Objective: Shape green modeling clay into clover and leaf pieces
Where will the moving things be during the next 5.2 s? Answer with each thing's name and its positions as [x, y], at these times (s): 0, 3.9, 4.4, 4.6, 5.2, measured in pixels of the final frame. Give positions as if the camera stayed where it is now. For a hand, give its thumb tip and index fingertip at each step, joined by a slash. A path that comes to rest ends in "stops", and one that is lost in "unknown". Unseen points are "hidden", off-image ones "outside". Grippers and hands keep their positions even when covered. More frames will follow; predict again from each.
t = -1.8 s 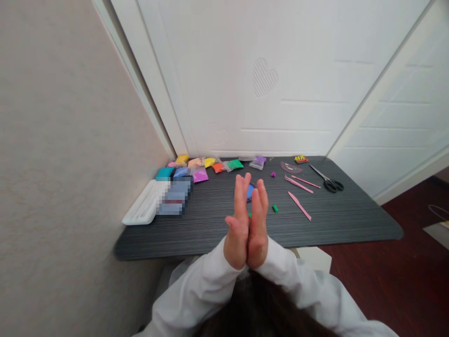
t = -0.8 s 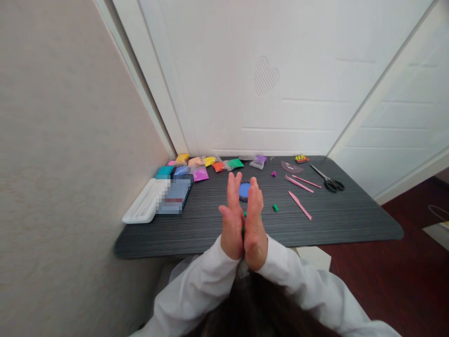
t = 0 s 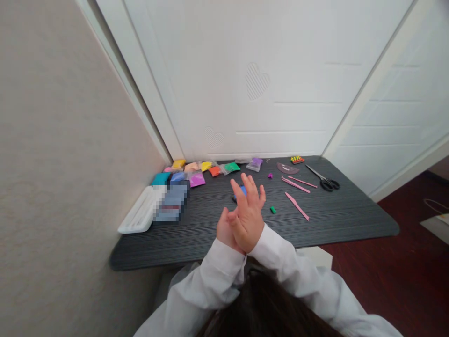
green clay piece: hidden hidden hidden [255, 235] [238, 226]

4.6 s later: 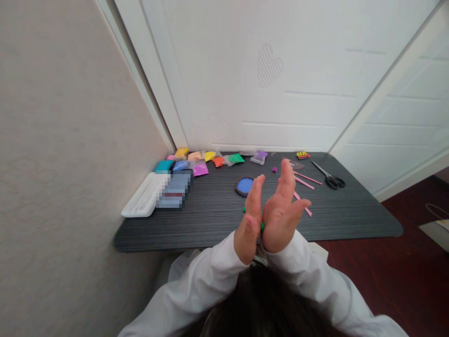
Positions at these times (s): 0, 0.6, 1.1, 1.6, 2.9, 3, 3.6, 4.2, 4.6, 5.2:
green clay piece: [262, 227] [242, 218] [239, 220] [263, 219] stops
left hand: [246, 203]/[259, 187] [227, 193]/[250, 184] [224, 191]/[249, 180] [259, 232]/[263, 214] [258, 229]/[263, 213] [259, 230]/[264, 216] [259, 229]/[265, 218] [257, 226]/[260, 217] [256, 224]/[259, 218] [254, 225]/[258, 222]

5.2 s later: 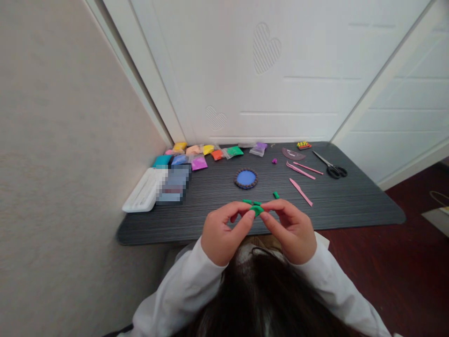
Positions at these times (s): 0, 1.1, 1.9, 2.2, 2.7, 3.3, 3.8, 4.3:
green clay piece: [257, 210] [254, 212] [257, 219] [256, 221] [254, 219] [252, 219] stops
left hand: [251, 215]/[255, 212] [253, 216]/[256, 219] [253, 230]/[257, 214] [251, 231]/[256, 216] [253, 224]/[255, 218] [254, 223]/[256, 221] [253, 220]/[256, 217] [252, 220]/[255, 217]
right hand: [264, 218]/[261, 210] [262, 223]/[257, 213] [266, 228]/[261, 218] [265, 229]/[260, 221] [261, 227]/[256, 218] stops

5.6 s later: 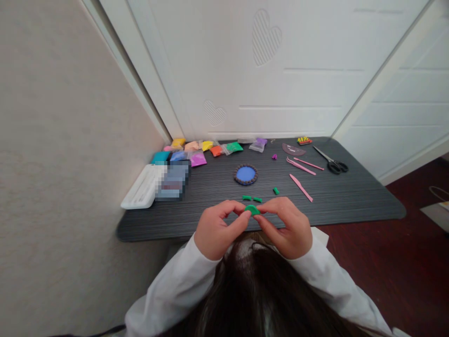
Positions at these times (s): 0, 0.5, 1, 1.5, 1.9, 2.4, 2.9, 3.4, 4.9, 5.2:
green clay piece: [252, 210] [253, 215] [254, 213] [255, 215] [256, 222] [258, 227] [261, 232] [263, 228] [263, 224] [265, 224]
left hand: [249, 215]/[249, 218] [249, 224]/[253, 210] [249, 221]/[249, 216] [249, 220]/[255, 215] [246, 225]/[255, 217] [251, 227]/[258, 228] [257, 238]/[262, 233] [254, 237]/[260, 226] [252, 229]/[258, 223] [252, 233]/[259, 223]
right hand: [261, 219]/[257, 211] [262, 224]/[258, 216] [262, 222]/[258, 213] [264, 227]/[261, 215] [266, 233]/[266, 222] [271, 238]/[266, 235] [273, 246]/[267, 229] [271, 239]/[266, 225] [268, 233]/[264, 222] [267, 233]/[265, 222]

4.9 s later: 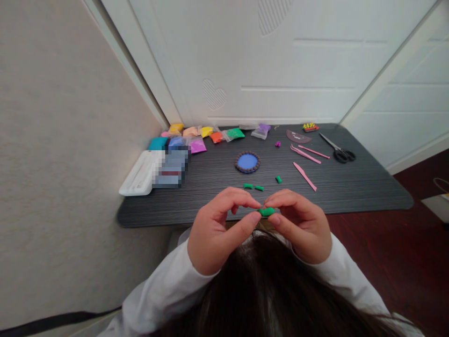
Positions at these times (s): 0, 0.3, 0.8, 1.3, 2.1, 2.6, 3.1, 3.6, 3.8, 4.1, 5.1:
green clay piece: [267, 212] [269, 212] [264, 214] [264, 212] [261, 205] [262, 198] [262, 201] [264, 201] [263, 203] [260, 202] [259, 202]
left hand: [254, 217]/[260, 211] [254, 221]/[263, 211] [253, 222]/[260, 211] [255, 216]/[260, 214] [257, 210]/[260, 209] [254, 211]/[251, 200] [251, 209]/[257, 199] stops
right hand: [271, 222]/[268, 210] [270, 221]/[269, 210] [269, 222]/[263, 210] [267, 220]/[262, 208] [265, 214]/[262, 207] [267, 210]/[264, 202] [270, 216]/[270, 198] [268, 210]/[265, 202] [267, 213]/[263, 203] [265, 215]/[260, 202] [267, 215]/[260, 202]

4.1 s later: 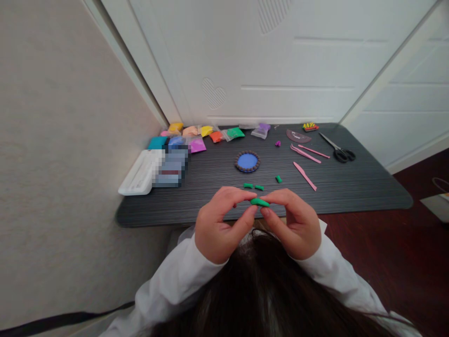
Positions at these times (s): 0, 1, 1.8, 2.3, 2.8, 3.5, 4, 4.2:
left hand: [251, 213]/[257, 199] [250, 211]/[257, 201] [252, 210]/[260, 197] [254, 211]/[262, 200] [254, 210]/[261, 199] [255, 206]/[258, 199] [248, 195]/[250, 198] [249, 200]/[252, 193]
right hand: [265, 215]/[260, 202] [267, 215]/[260, 203] [266, 207]/[260, 196] [267, 208]/[262, 200] [267, 208]/[263, 199] [268, 208]/[263, 199] [262, 210]/[260, 190] [264, 210]/[260, 193]

